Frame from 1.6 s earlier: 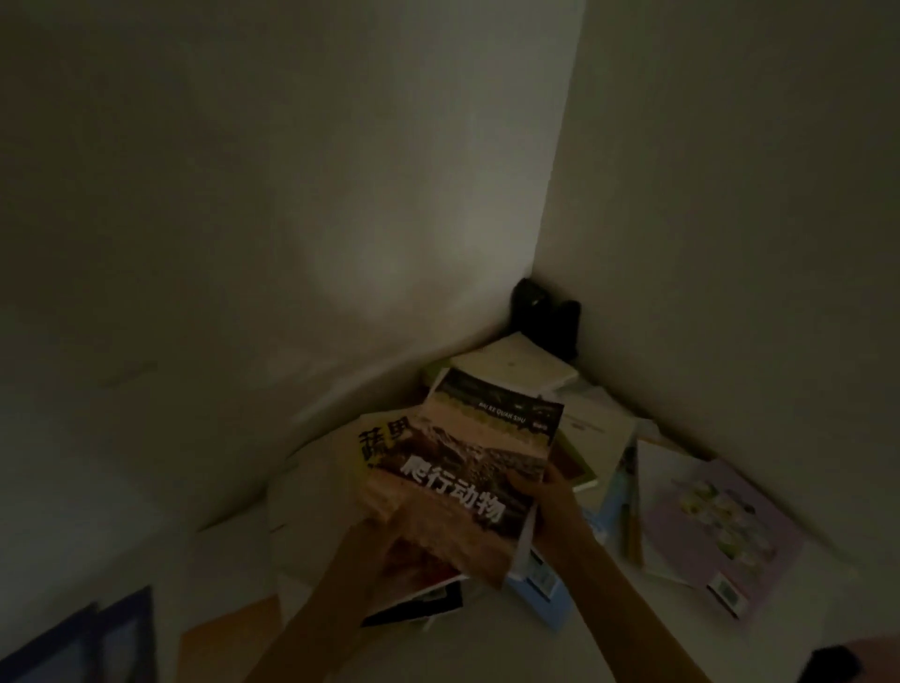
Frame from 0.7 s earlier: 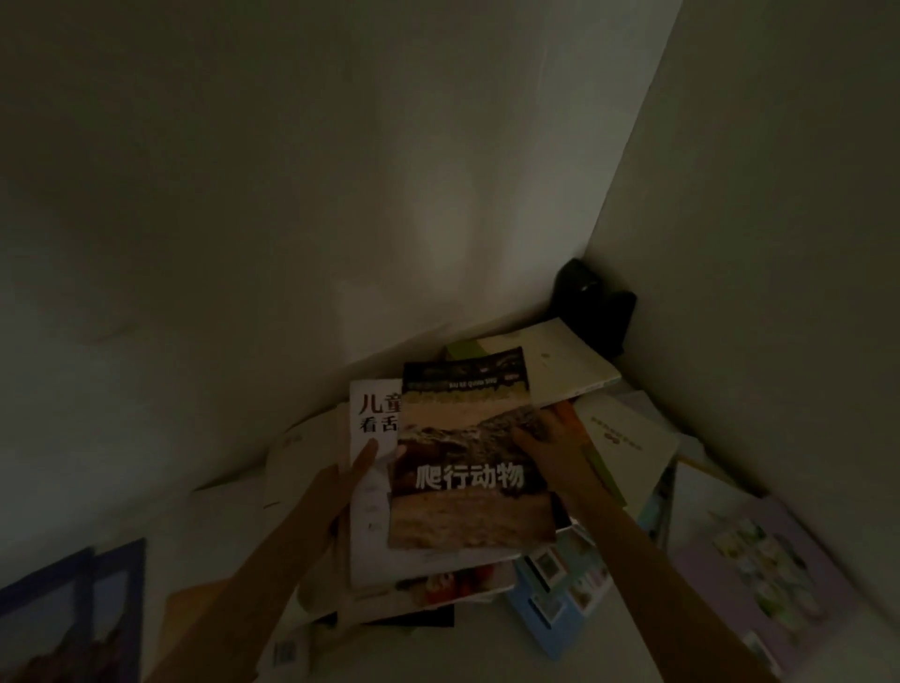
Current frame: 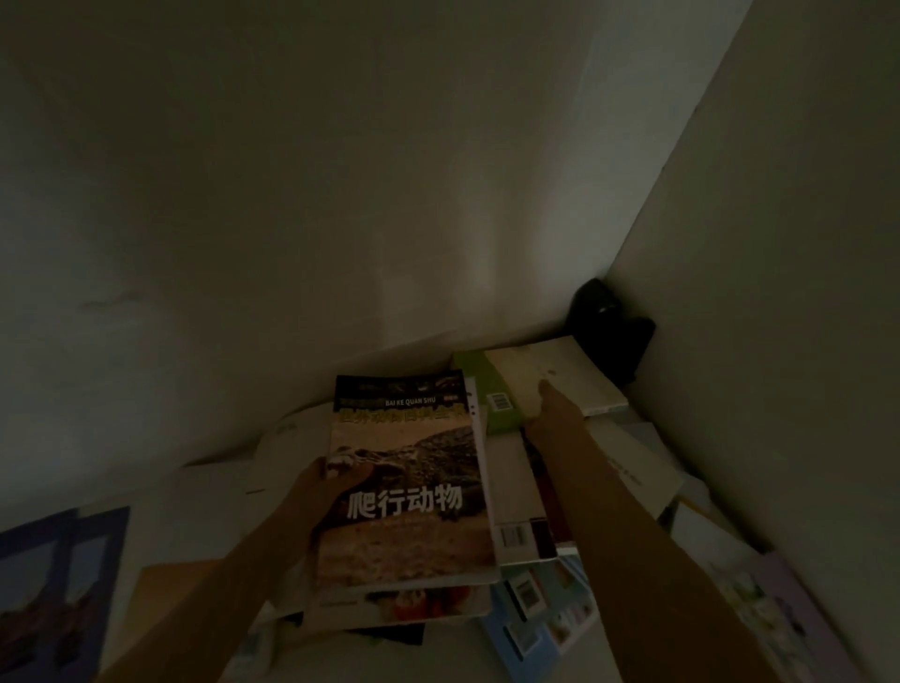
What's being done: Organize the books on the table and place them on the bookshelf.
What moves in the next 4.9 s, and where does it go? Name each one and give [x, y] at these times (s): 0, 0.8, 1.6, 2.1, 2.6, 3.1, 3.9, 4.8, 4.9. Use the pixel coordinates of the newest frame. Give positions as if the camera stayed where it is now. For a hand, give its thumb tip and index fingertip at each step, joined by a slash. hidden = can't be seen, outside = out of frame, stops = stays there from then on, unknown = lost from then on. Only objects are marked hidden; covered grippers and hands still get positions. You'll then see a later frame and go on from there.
brown reptile book: [404, 479] [382, 489] [299, 377] [320, 316] [440, 345] [144, 192] hidden hidden hidden
white book with black title: [481, 472] [399, 589] hidden hidden hidden hidden hidden hidden hidden
yellow-topped book with red picture: [401, 606] [378, 617] hidden hidden hidden hidden hidden hidden hidden
cream and green Journey to the West book: [541, 380] [472, 450] [377, 493] [444, 416] [441, 436] [213, 438] hidden hidden hidden
left hand: [372, 465]/[364, 461] [310, 428]/[350, 468] [364, 477]/[347, 438] [416, 447]/[380, 360] [420, 457]/[396, 400] [173, 419]/[137, 356] unknown
right hand: [513, 394]/[538, 394] [431, 386]/[455, 376] [431, 436]/[418, 456] [516, 419]/[530, 367] [470, 460]/[514, 396] [289, 420]/[332, 326] unknown

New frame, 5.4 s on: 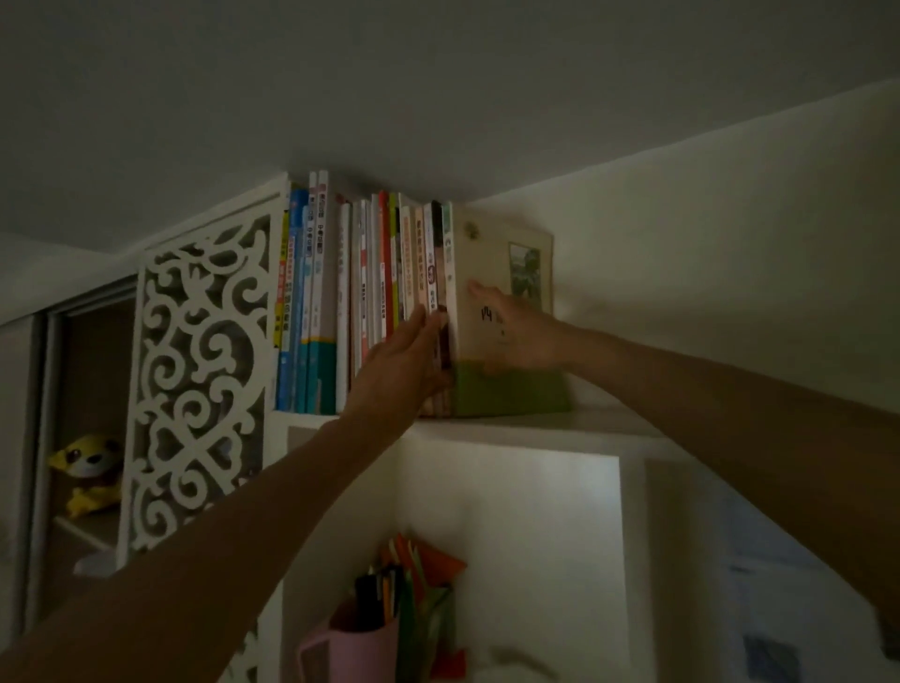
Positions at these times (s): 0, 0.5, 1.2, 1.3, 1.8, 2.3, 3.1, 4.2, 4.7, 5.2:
cream and green Journey to the West book: [506, 313] [523, 402] stops
left hand: [456, 372]/[442, 303] outside unknown
right hand: [472, 376]/[466, 285] outside unknown

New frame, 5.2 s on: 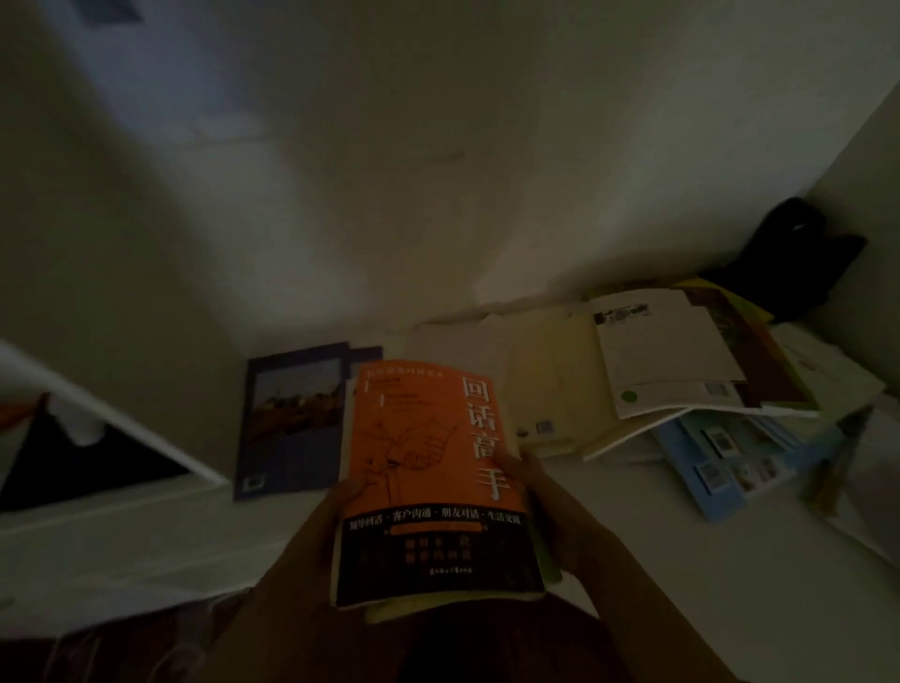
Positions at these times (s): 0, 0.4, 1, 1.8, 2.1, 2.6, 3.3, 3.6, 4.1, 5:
cream paperback with white spine: [345, 451] outside hidden hidden hidden hidden hidden hidden hidden hidden
yellow book with dark spine: [415, 610] outside hidden hidden hidden hidden hidden hidden hidden hidden
cream and green paperback: [546, 556] outside hidden hidden hidden hidden hidden hidden hidden hidden
orange and black book: [433, 482] [321, 635] hidden hidden hidden hidden hidden hidden hidden hidden
white and orange textbook: [457, 345] [457, 345] [457, 345] [457, 345] [457, 345] [457, 345] [457, 345] [457, 345] [447, 389] [434, 377]
pale yellow textbook: [534, 387] [534, 387] [534, 387] [534, 387] [534, 387] [534, 387] [534, 387] [534, 387] [534, 387] [534, 337]
left hand: [398, 488]/[412, 483] outside/[236, 525] unknown
right hand: [485, 456]/[485, 453] [423, 513]/[432, 455] unknown

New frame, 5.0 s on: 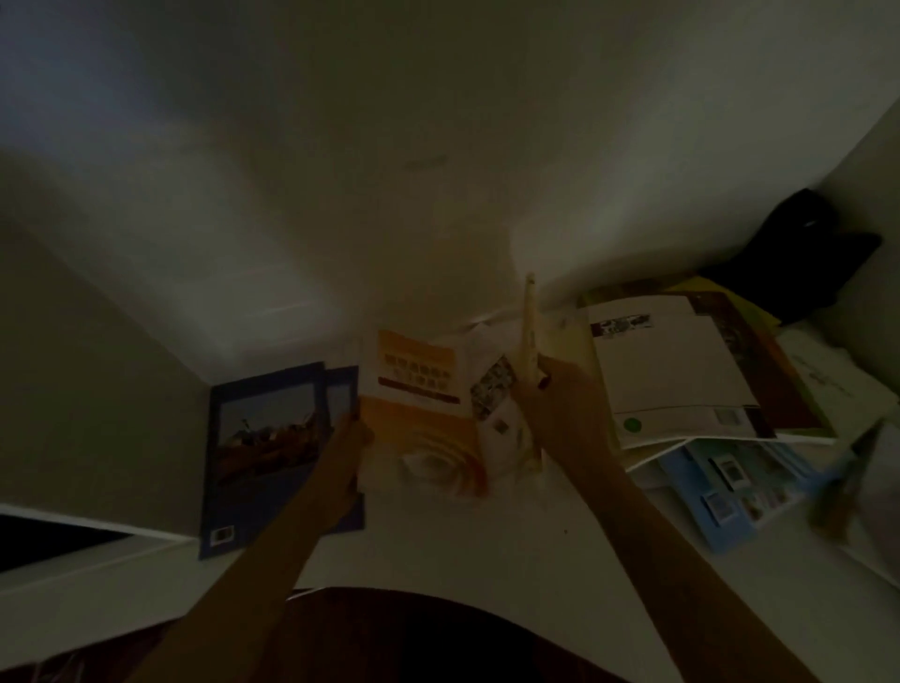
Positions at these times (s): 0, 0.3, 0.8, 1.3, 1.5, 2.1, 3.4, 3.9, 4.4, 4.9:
white and orange textbook: [419, 415] [379, 436] [394, 371] [394, 371] [394, 371] [394, 371] hidden hidden hidden hidden
pale yellow textbook: [530, 373] [452, 454] [415, 470] [405, 528] [405, 528] [405, 528] [405, 528] [405, 528] [380, 557] hidden
pale yellow textbook: [570, 352] [570, 352] [560, 385] [479, 355] [402, 410] [407, 441] [412, 438] [435, 408] [452, 384] hidden
white book with green dot: [668, 369] [668, 369] [668, 369] [668, 369] [668, 369] [668, 369] [600, 396] [402, 442] [397, 462] [351, 411]
brown carnivore book with big cats: [759, 363] [759, 363] [759, 363] [759, 363] [759, 363] [759, 363] [638, 306] [659, 348] stops
left hand: [370, 428]/[381, 420] [364, 433]/[385, 455] [445, 424]/[420, 400] [453, 383]/[453, 398] [380, 438]/[368, 427] [383, 465]/[353, 436] [522, 370]/[500, 312] [359, 435]/[341, 417] [373, 450]/[371, 455] [241, 376]/[254, 364]
right hand: [513, 372]/[514, 368] [398, 450]/[411, 445] [563, 501]/[576, 446] [525, 377]/[517, 368] [455, 442]/[443, 418] [445, 461]/[474, 441] [673, 353]/[667, 321] [439, 425]/[476, 420] [431, 427]/[441, 435] [397, 390]/[406, 370]

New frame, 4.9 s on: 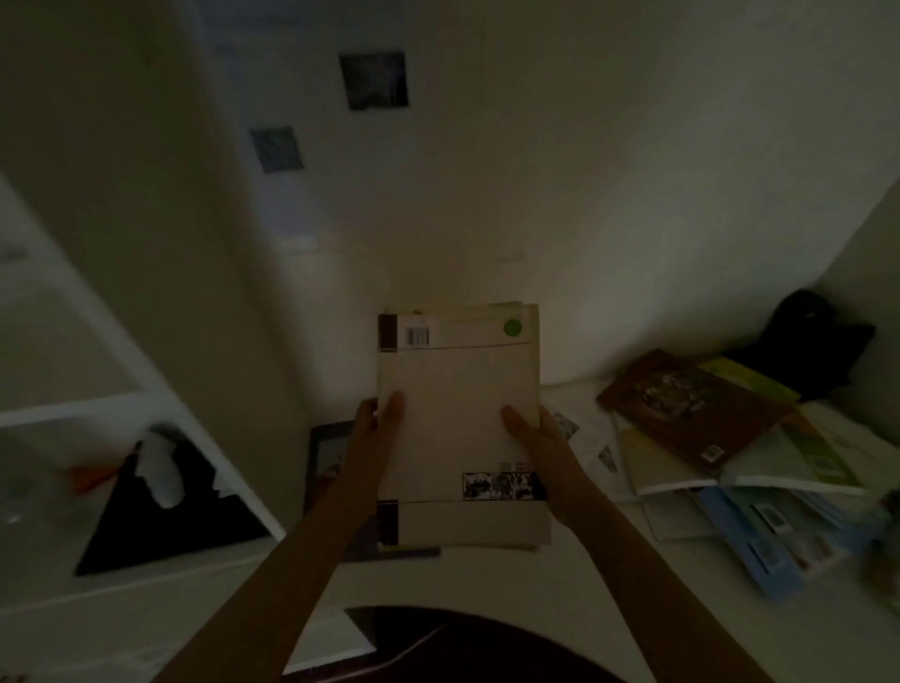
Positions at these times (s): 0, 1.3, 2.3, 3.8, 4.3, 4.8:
brown carnivore book with big cats: [692, 411] hidden hidden [682, 374] [614, 441] [569, 477]
green book with orange flower: [802, 453] [802, 453] [802, 453] [802, 453] [774, 413] [755, 408]

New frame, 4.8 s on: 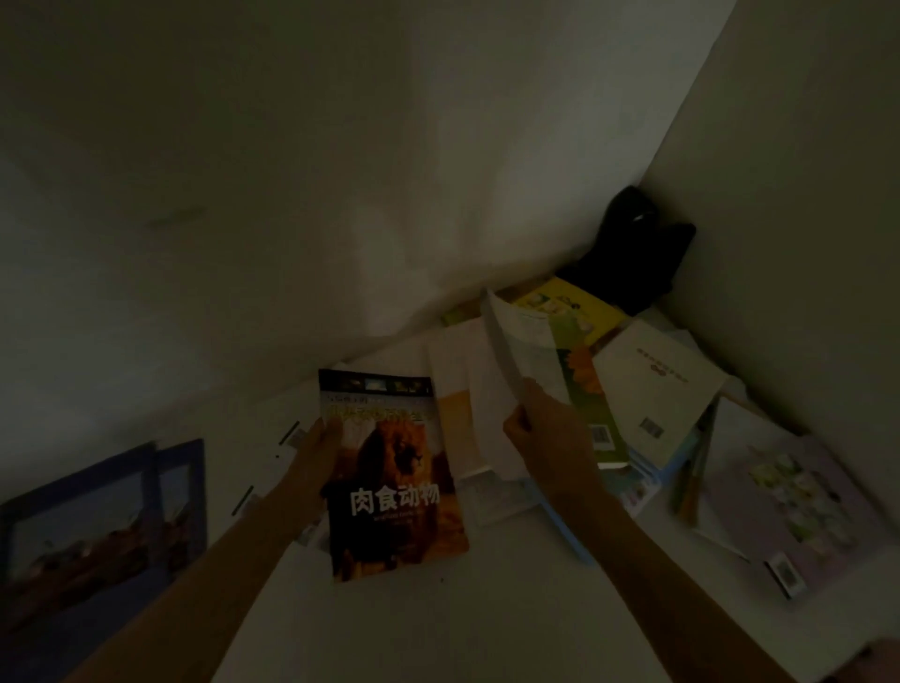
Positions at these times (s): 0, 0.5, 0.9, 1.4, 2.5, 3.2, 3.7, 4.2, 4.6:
brown carnivore book with big cats: [390, 472] [331, 532] [300, 435] [328, 538] [364, 610] [368, 606] [368, 606] hidden hidden
green book with orange flower: [555, 387] [379, 439] [431, 412] [415, 475] [374, 499] [412, 425] [412, 425] [412, 425] hidden
white and orange textbook: [454, 401] [454, 401] [454, 401] [454, 401] [485, 398] [351, 476] [357, 510] [362, 442] [362, 442]
bright yellow picture book: [574, 310] [574, 310] [574, 310] [574, 310] [574, 310] [574, 310] [574, 310] [547, 326] [571, 297]
left hand: [335, 412]/[340, 415] [323, 394]/[337, 423] [258, 378]/[286, 391] [320, 464]/[325, 470] [343, 478]/[335, 451] [279, 416]/[319, 431] [396, 456]/[366, 409] [567, 372]/[549, 356] [555, 334]/[536, 319]
right hand: [516, 410]/[517, 392] [401, 459]/[406, 415] [492, 431]/[477, 417] [480, 504]/[461, 494] [503, 441]/[512, 451] [390, 542]/[380, 497] [550, 466]/[539, 458] [663, 418]/[659, 427] [662, 417]/[664, 433]

